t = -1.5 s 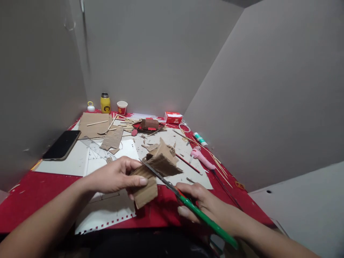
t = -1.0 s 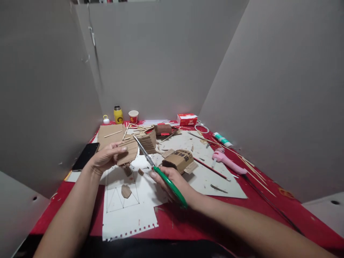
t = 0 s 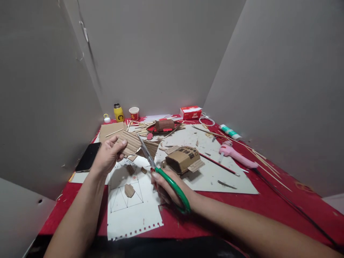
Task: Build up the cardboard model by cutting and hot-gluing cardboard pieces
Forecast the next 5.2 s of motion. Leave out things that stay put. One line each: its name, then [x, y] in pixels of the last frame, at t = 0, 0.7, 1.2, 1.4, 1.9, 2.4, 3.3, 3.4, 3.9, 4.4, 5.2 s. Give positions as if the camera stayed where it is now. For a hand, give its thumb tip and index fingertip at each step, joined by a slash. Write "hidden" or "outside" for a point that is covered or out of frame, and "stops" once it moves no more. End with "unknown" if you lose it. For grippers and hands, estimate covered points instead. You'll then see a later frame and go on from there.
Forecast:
green and orange scissors: [155, 168] [157, 165] [157, 170] [157, 170] [158, 169] [160, 166] [159, 170] [162, 169] [241, 163] [232, 166] [233, 164]
small corrugated cardboard panel: [129, 143] [124, 141] [130, 144] [132, 147] [132, 145] [129, 143] [130, 147] [130, 147] [151, 151] [171, 153] [176, 158]
left hand: [130, 141]/[127, 141] [131, 141]/[128, 138] [138, 149]/[136, 144] [141, 151]/[139, 146] [141, 147]/[139, 144] [131, 148]/[124, 149] [131, 152]/[122, 155] [132, 151]/[128, 151] [148, 149]/[147, 153] [168, 157]/[160, 153] [167, 148]/[171, 147]
right hand: [152, 173]/[155, 185] [154, 167]/[158, 183] [153, 175]/[157, 184] [152, 175]/[159, 185] [152, 176]/[161, 185] [158, 172]/[158, 181] [154, 179]/[167, 187] [157, 178]/[169, 185] [242, 171]/[245, 168] [241, 171]/[242, 167] [189, 166]/[179, 154]

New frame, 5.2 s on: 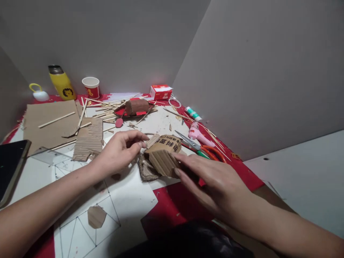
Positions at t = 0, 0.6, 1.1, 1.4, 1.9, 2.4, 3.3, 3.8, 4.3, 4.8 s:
green and orange scissors: [199, 149] [199, 149] [199, 149] [199, 149] [199, 149] [199, 149] [199, 149] [200, 146] [234, 155] [210, 173]
small corrugated cardboard panel: [163, 163] [152, 163] [157, 163] [159, 164] [160, 161] [161, 161] [169, 159] [168, 153] [174, 151] [192, 166]
left hand: [146, 145]/[151, 142] [141, 156]/[150, 157] [145, 156]/[148, 160] [147, 156]/[147, 158] [150, 156]/[148, 156] [151, 158]/[149, 155] [161, 157]/[162, 155] [173, 146]/[160, 137] [179, 145]/[166, 139] [190, 157]/[182, 151]
right hand: [181, 172]/[170, 158] [167, 166]/[153, 161] [168, 169]/[172, 168] [173, 175]/[179, 178] [174, 169]/[174, 174] [174, 167]/[174, 169] [227, 160]/[215, 155] [215, 158]/[211, 155] [225, 172]/[227, 163] [211, 195]/[214, 178]

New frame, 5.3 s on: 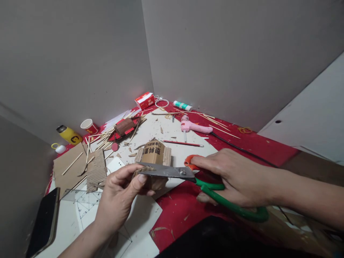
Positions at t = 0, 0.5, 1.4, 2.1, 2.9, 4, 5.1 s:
green and orange scissors: [191, 175] [211, 180] [212, 160] [208, 165] [200, 175] [200, 175] hidden
small corrugated cardboard panel: [153, 181] [175, 186] [148, 174] [152, 175] [145, 179] [147, 175] [152, 170]
left hand: [146, 175]/[146, 170] [167, 179]/[169, 177] [136, 178]/[141, 172] [142, 173]/[146, 173] [132, 166]/[138, 163] [141, 174]/[143, 177] [147, 176]/[149, 168]
right hand: [194, 196]/[196, 178] [215, 193]/[223, 186] [221, 167]/[221, 156] unknown

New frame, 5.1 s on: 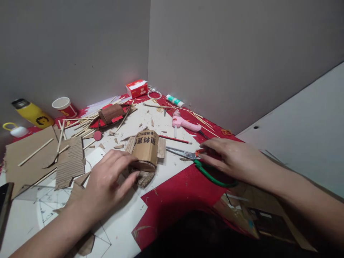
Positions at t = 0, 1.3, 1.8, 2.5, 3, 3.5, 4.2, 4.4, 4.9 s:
small corrugated cardboard panel: [142, 167] [110, 155] [107, 156] [104, 159] stops
cardboard boat model with printed canopy: [146, 151] [146, 151] [144, 152] [153, 147] [154, 148] [128, 137] [132, 139] stops
pink hot glue gun: [183, 123] [179, 121] [223, 111] [202, 141] [205, 133] [199, 145] [189, 165] stops
left hand: [135, 173]/[138, 163] [107, 148]/[105, 144] [133, 136]/[132, 127] [143, 133]/[143, 132] [136, 140]/[151, 135] [113, 139]/[126, 129] [110, 139]/[128, 132] [111, 140]/[128, 133] [114, 139]/[125, 134]

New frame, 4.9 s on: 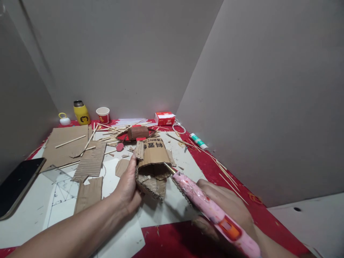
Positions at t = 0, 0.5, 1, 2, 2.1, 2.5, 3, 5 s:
cardboard boat model with printed canopy: [154, 160] [155, 161] [155, 161] [158, 163] [158, 164] [160, 165] [162, 167] [156, 164]
pink hot glue gun: [211, 210] [210, 210] [209, 211] [207, 213] [207, 213] [206, 214] [203, 216] [234, 227]
left hand: [140, 155]/[149, 153] [139, 155]/[150, 154] [138, 156]/[151, 154] [141, 156]/[153, 154] [141, 156]/[153, 155] [143, 158]/[154, 157] [146, 157]/[158, 159] [140, 156]/[153, 155]

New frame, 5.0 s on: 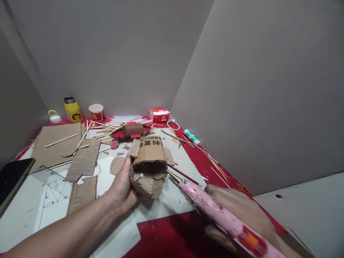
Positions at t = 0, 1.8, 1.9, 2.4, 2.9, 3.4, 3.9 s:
cardboard boat model with printed canopy: [150, 161] [126, 138] [130, 142] [136, 145] [140, 150] stops
pink hot glue gun: [223, 217] [204, 166] [204, 166] [193, 160] [247, 218] [214, 208] [211, 214]
left hand: [134, 154]/[147, 152] [120, 143]/[135, 137] [122, 144]/[137, 139] [125, 150]/[144, 148] [125, 148]/[141, 145] stops
right hand: [200, 227]/[198, 216] [210, 205]/[213, 203] [211, 202]/[211, 199] [202, 168]/[197, 166] [211, 211]/[207, 197] [194, 208]/[200, 207] [199, 203]/[204, 213]

